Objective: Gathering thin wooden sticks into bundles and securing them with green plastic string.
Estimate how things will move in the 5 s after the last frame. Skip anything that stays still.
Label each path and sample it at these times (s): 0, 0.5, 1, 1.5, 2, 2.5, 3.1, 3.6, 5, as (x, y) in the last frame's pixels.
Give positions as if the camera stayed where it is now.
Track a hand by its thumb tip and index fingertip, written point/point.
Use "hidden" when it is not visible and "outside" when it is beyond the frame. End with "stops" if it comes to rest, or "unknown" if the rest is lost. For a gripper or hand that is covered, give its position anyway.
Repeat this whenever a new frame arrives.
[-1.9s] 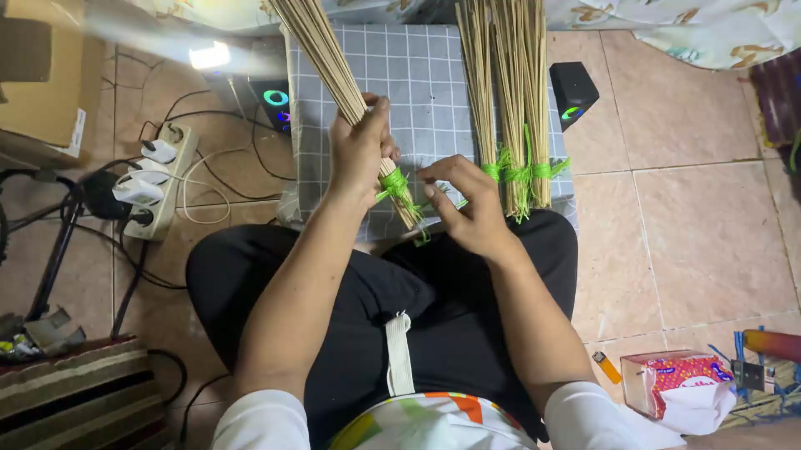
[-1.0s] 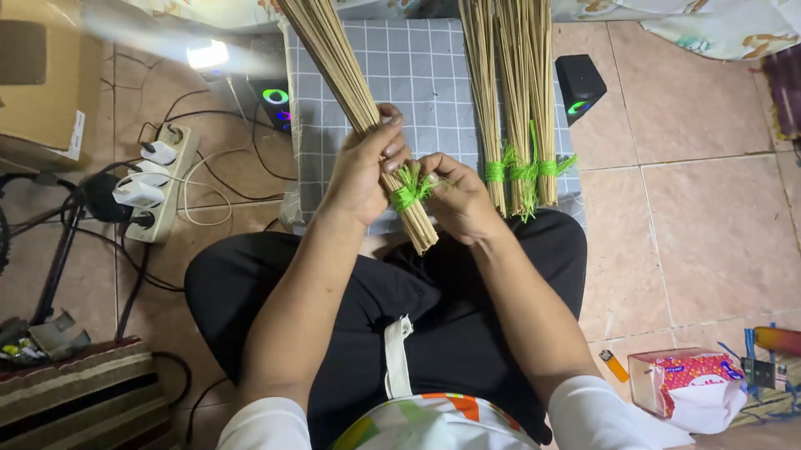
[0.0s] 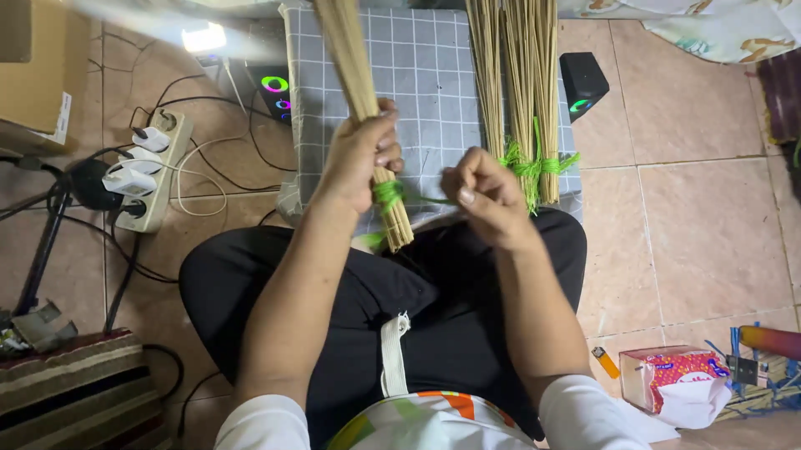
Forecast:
bundle of thin wooden sticks: (359, 90) (335, 79) (204, 92) (187, 98) (195, 79) (180, 86) (157, 100) (211, 89) (370, 96)
green plastic string: (389, 195) (404, 193) (379, 167) (383, 163) (386, 180) (417, 182) (420, 128) (438, 63) (446, 85)
left hand: (392, 113)/(391, 109) (379, 99)/(377, 86) (281, 88)/(295, 106) (227, 82)/(257, 112) (247, 76)/(264, 93) (217, 75)/(248, 116) (187, 72)/(219, 101) (288, 97)/(285, 102) (364, 147)/(343, 118)
right hand: (462, 193)/(472, 190) (417, 198)/(406, 182) (430, 205)/(425, 155) (442, 201)/(429, 194) (490, 219)/(497, 230) (538, 147)/(535, 122) (489, 148)/(485, 164) (549, 15)/(532, 22) (372, 199)/(368, 185)

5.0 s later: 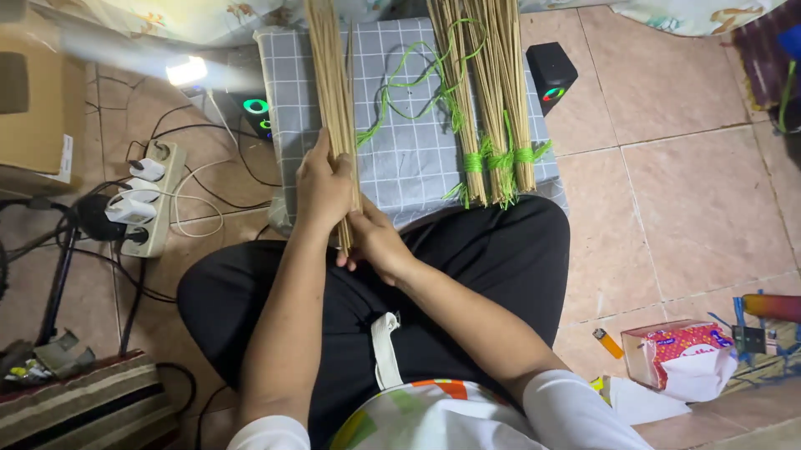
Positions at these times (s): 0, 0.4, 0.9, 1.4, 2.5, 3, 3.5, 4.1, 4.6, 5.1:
bundle of thin wooden sticks: (334, 106) (347, 111) (360, 109) (371, 136) stops
bundle of thin wooden sticks: (513, 90) (513, 90) (525, 94) (577, 99) (335, 185) (332, 171) (353, 176) (314, 180) (317, 192) (209, 204)
green plastic string: (527, 155) (527, 155) (553, 195) (575, 229) (424, 306) (423, 283) (431, 303) (414, 284) (420, 269) (400, 243)
left hand: (343, 157)/(321, 132) (347, 161)/(332, 141) (396, 172)/(377, 142) (410, 174)/(383, 137) (388, 167)/(391, 145) (380, 143)/(373, 143) (394, 147)/(388, 147) (351, 139)/(360, 136) (364, 147)/(368, 140) (261, 138)/(276, 181)
right hand: (355, 205)/(352, 193) (368, 200)/(385, 166) (531, 144)/(548, 127) (587, 179)/(599, 152) (435, 263)/(434, 261) (414, 291)/(410, 284) (437, 253)/(426, 249) (540, 246)/(524, 221) (434, 241)/(429, 243) (578, 221)/(567, 233)

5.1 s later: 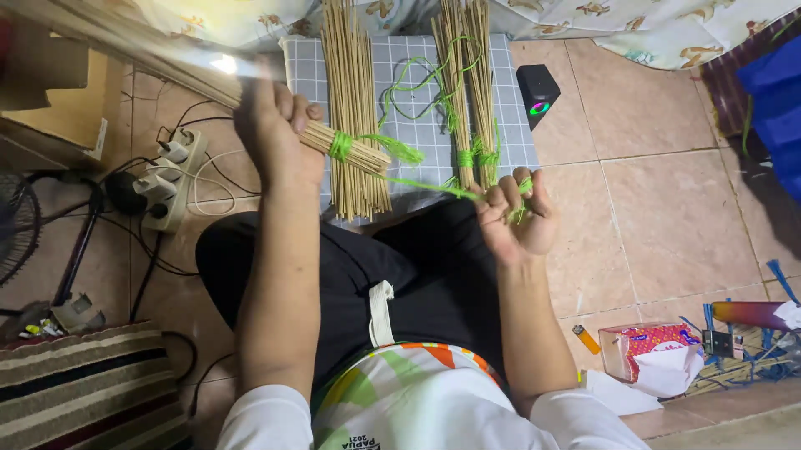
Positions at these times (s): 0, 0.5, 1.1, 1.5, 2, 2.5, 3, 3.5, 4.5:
bundle of thin wooden sticks: (213, 85) (163, 86) (286, 87) (213, 84) (198, 95) (359, 111) (316, 93) (318, 103) (306, 81)
green plastic string: (376, 162) (352, 149) (419, 194) (397, 187) (481, 210) (465, 188) (437, 70) (412, 95) (412, 95)
left hand: (260, 70)/(271, 110) (193, 66)/(223, 109) (339, 98)/(345, 93) (265, 71)/(278, 114) (245, 83)/(251, 102) (410, 146)/(401, 151) (356, 133)/(359, 123) (326, 119)/(341, 139) (317, 111)/(308, 115)
right hand: (542, 175)/(530, 182) (635, 186)/(611, 192) (422, 204)/(398, 152) (467, 221)/(461, 222) (580, 177)/(576, 175) (553, 105)/(515, 129) outside/(527, 5) (418, 56)/(455, 14) (411, 137)/(428, 106)

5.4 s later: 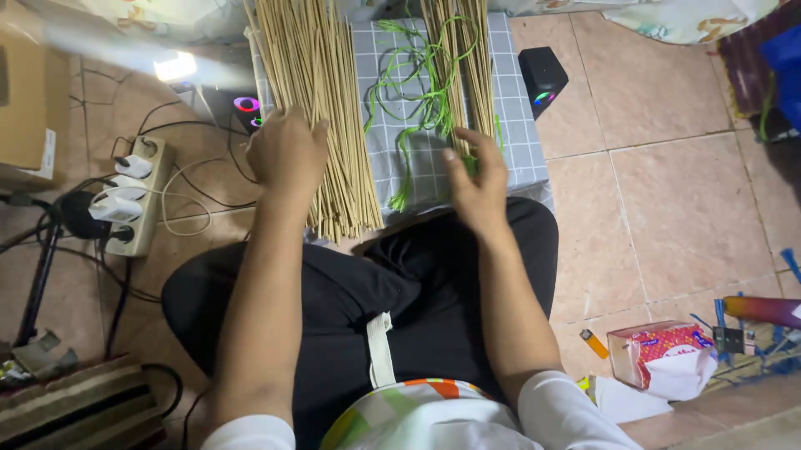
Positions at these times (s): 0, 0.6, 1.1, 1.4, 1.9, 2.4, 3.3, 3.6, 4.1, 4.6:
bundle of thin wooden sticks: (481, 82) (482, 90) (501, 80) (527, 68) (389, 101) (286, 107) (290, 129) (334, 133) (357, 148) (364, 151)
green plastic string: (498, 140) (492, 153) (528, 166) (562, 186) (477, 262) (391, 204) (402, 246) (412, 260) (403, 274) (408, 280)
left hand: (325, 128)/(300, 127) (344, 145)/(328, 134) (351, 143)/(337, 131) (359, 147)/(346, 130) (424, 179)/(435, 154) (352, 137)/(360, 125) (354, 149)/(350, 120) (371, 159)/(372, 129) (392, 166)/(400, 137) (409, 174)/(422, 152)
right hand: (445, 153)/(454, 130) (482, 156)/(500, 137) (513, 151)/(543, 109) (538, 185)/(573, 124) (457, 237)/(453, 181) (405, 220)/(406, 199) (412, 267)/(408, 268) (419, 260)/(416, 258) (422, 274)/(419, 266) (438, 284)/(421, 274)

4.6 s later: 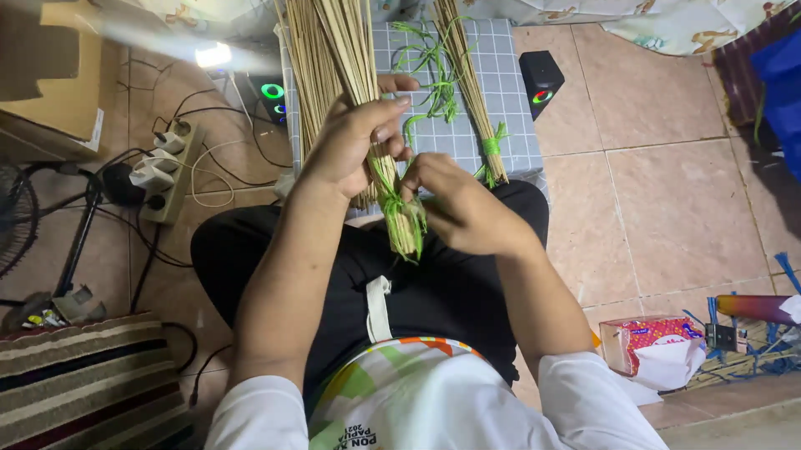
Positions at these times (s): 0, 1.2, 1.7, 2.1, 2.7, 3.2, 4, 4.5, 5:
bundle of thin wooden sticks: (363, 90) (349, 81) (327, 86) (288, 80) (299, 83) (284, 83) (232, 91) (197, 81) (197, 87)
green plastic string: (398, 207) (396, 196) (411, 188) (400, 181) (412, 185) (404, 175) (418, 138) (411, 142) (422, 155)
left hand: (402, 105)/(415, 87) (393, 95)/(396, 95) (377, 94)/(379, 81) (335, 78)/(325, 92) (348, 96)/(345, 54) (335, 95)/(332, 57) (301, 79)/(293, 105) (289, 81)/(277, 77) (267, 77)/(258, 103)
right hand: (426, 216)/(410, 200) (409, 194)/(408, 187) (462, 192)/(460, 211) (531, 183)/(492, 219) (450, 141)/(389, 153) (443, 162)/(435, 168) (464, 142)/(464, 162) (529, 121)/(525, 138) (590, 148)/(581, 166)

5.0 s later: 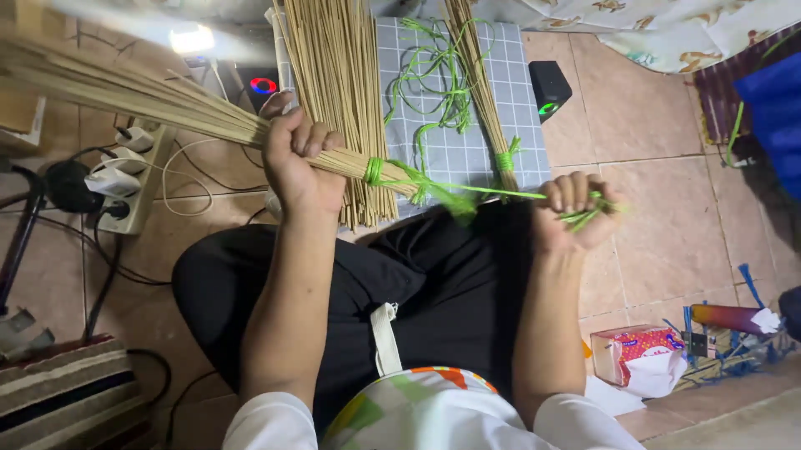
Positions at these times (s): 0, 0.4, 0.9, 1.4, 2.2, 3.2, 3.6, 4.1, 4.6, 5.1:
bundle of thin wooden sticks: (213, 119) (219, 129) (230, 121) (201, 131) (218, 124) (344, 80) (363, 74) hidden hidden hidden
green plastic string: (451, 191) (470, 176) (437, 195) (429, 190) (538, 92) (466, 102) stops
left hand: (293, 108)/(281, 136) (299, 118)/(285, 106) (316, 112)/(301, 127) (273, 111)/(257, 131) (309, 131)/(294, 114) (359, 118)/(325, 101) (354, 109)/(346, 100) (352, 107)/(344, 108) (354, 101)/(348, 102) (433, 146)/(439, 132)
right hand: (615, 190)/(605, 206) (700, 200)/(690, 210) (544, 187)/(566, 150) (480, 206)/(473, 205) (588, 33)/(549, 33) (359, 186)/(389, 148) (363, 155)/(376, 116) (371, 149)/(380, 119) (385, 148)/(389, 124) (487, 165)/(505, 131)

